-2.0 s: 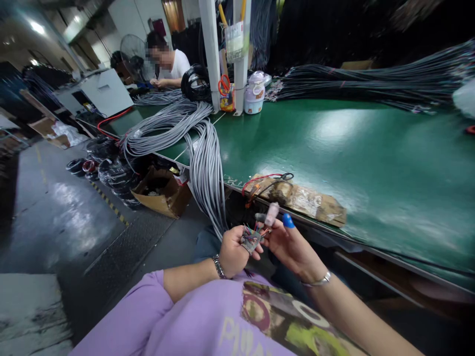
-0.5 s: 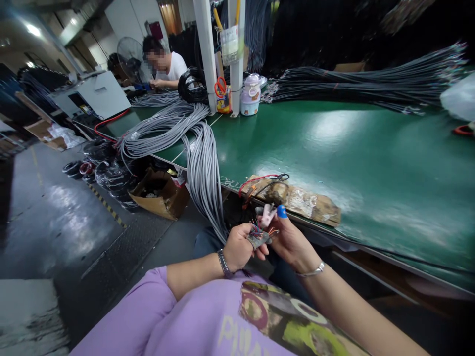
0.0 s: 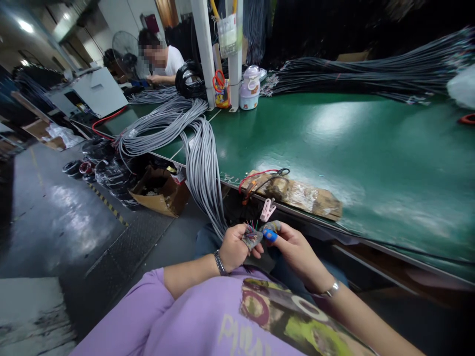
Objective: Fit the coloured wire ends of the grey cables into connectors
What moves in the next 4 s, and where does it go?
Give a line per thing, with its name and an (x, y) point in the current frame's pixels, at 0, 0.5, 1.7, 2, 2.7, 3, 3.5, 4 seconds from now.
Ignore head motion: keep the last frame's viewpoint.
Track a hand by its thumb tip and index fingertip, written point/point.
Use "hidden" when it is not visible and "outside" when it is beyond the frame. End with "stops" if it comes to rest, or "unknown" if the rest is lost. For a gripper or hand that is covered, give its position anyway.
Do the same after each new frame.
left hand: (263, 235)/(259, 242) (253, 228)/(251, 236) (265, 245)/(258, 250) (265, 229)/(262, 237) (267, 226)/(264, 231) (266, 226)/(263, 231) (261, 229)/(259, 238) (264, 225)/(261, 233)
right hand: (264, 232)/(265, 236) (260, 231)/(265, 238) (263, 223)/(262, 222) (275, 209)/(265, 219) (275, 200)/(262, 210) (280, 201)/(263, 210) (274, 204)/(264, 211) (280, 202)/(259, 213)

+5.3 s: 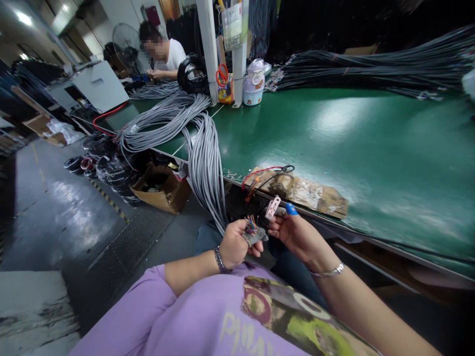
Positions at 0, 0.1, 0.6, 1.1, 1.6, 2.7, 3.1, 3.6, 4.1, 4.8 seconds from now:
grey cables with coloured wire ends: (252, 229) (254, 226) (259, 224) (261, 224) (256, 228) (255, 219) (257, 222) (250, 228) (254, 218) (251, 223)
left hand: (264, 229)/(261, 236) (265, 226)/(262, 233) (273, 224)/(270, 228) (273, 228)/(270, 233) (267, 230)/(264, 236) (267, 218)/(263, 226) (270, 222)/(265, 230) (263, 229)/(257, 234) (263, 219)/(256, 222) (263, 226)/(254, 230)
right hand: (282, 205)/(273, 213) (282, 202)/(269, 212) (282, 199)/(268, 215) (279, 196)/(268, 207) (288, 198)/(272, 210) (281, 195)/(266, 204) (278, 195)/(267, 204) (288, 198)/(270, 209) (285, 199)/(270, 208) (290, 199)/(274, 208)

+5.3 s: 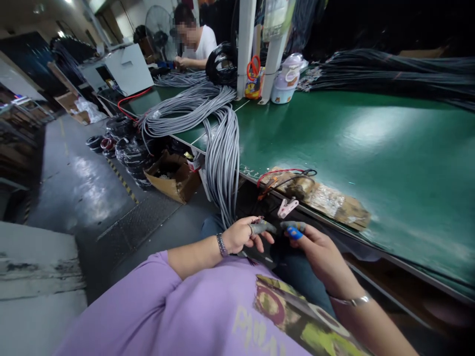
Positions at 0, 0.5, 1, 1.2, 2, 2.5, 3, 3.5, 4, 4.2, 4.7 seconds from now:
grey cables with coloured wire ends: (257, 224) (260, 238) (258, 228) (261, 230) (250, 221) (256, 230) (254, 225) (251, 223) (254, 228) stops
left hand: (269, 227)/(269, 230) (272, 251)/(265, 239) (264, 229)/(258, 237) (265, 229)/(257, 234) (255, 220)/(248, 224) (267, 238)/(259, 237) (259, 224)/(251, 228) (256, 220)/(249, 226) (261, 231)/(254, 233) (260, 226)/(252, 230) (263, 227)/(254, 232)
right hand: (287, 229)/(284, 227) (269, 238)/(271, 243) (286, 228)/(284, 233) (270, 233)/(266, 232) (264, 225)/(262, 226) (262, 227)/(263, 232) (265, 226)/(266, 231) (264, 230)/(267, 237) (261, 225)/(263, 229) (264, 225)/(266, 230) (276, 215)/(279, 223)

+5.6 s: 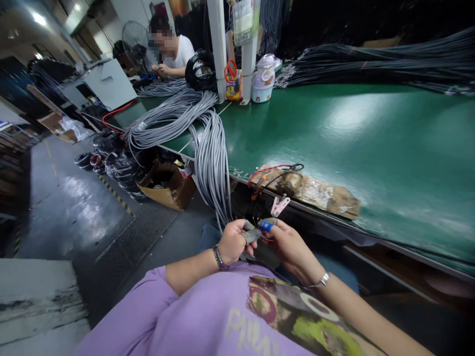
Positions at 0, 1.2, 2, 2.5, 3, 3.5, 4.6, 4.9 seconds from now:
grey cables with coloured wire ends: (253, 231) (266, 223) (265, 230) (263, 239) (259, 231) (266, 224) (268, 225) (262, 232)
left hand: (262, 230)/(254, 235) (271, 224)/(270, 224) (273, 228)/(263, 231) (273, 240)/(262, 243) (265, 228)/(255, 231) (274, 221)/(264, 225) (276, 221)/(266, 226) (272, 228)/(260, 232)
right hand: (262, 222)/(266, 227) (289, 192)/(274, 202) (286, 202)/(272, 211) (270, 233)/(273, 236) (295, 202)/(274, 211) (285, 198)/(277, 208) (288, 198)/(275, 205) (293, 195)/(275, 206)

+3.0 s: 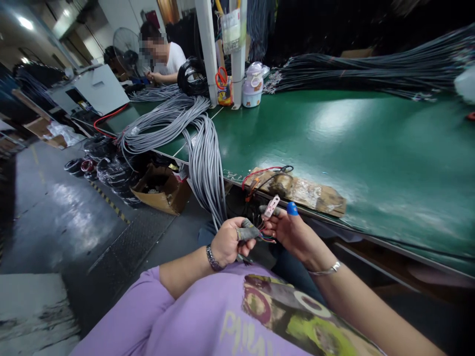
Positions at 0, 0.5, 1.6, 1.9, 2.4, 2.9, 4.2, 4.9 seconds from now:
grey cables with coloured wire ends: (254, 232) (261, 225) (263, 226) (257, 233) (262, 226) (260, 227) (258, 227) (259, 235)
left hand: (259, 229)/(250, 232) (268, 222)/(259, 226) (270, 222)/(261, 227) (266, 229)/(255, 234) (268, 223)/(259, 228) (267, 225)/(257, 230) (264, 224)/(256, 230) (274, 241)/(262, 242)
right hand: (287, 202)/(268, 212) (278, 199)/(271, 209) (280, 199)/(269, 206) (285, 196)/(269, 207) (279, 199)/(271, 207) (284, 198)/(270, 205) (283, 200)/(272, 208) (264, 232)/(267, 235)

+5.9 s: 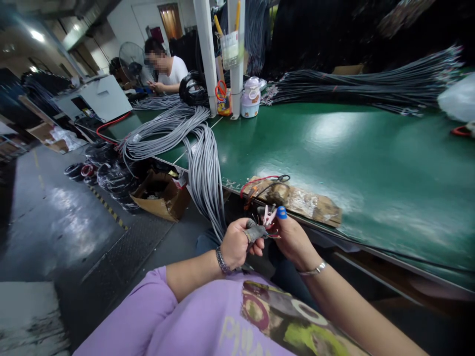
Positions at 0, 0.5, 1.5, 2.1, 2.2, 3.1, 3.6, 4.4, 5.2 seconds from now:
grey cables with coloured wire ends: (258, 229) (256, 235) (256, 230) (257, 237) (255, 238) (255, 245) (251, 246) (253, 250) (249, 239)
left hand: (266, 227)/(257, 235) (265, 231)/(256, 239) (266, 228)/(257, 236) (267, 235)/(258, 241) (265, 236)/(256, 242) (266, 246)/(259, 255) (261, 249)/(255, 257) (263, 256)/(259, 261) (258, 241)/(254, 249)
right hand: (279, 207)/(265, 220) (282, 210)/(266, 222) (278, 207)/(267, 222) (283, 208)/(266, 218) (285, 211)/(267, 222) (263, 243)/(262, 246) (262, 237)/(261, 241) (255, 241)/(259, 245) (257, 233)/(257, 234)

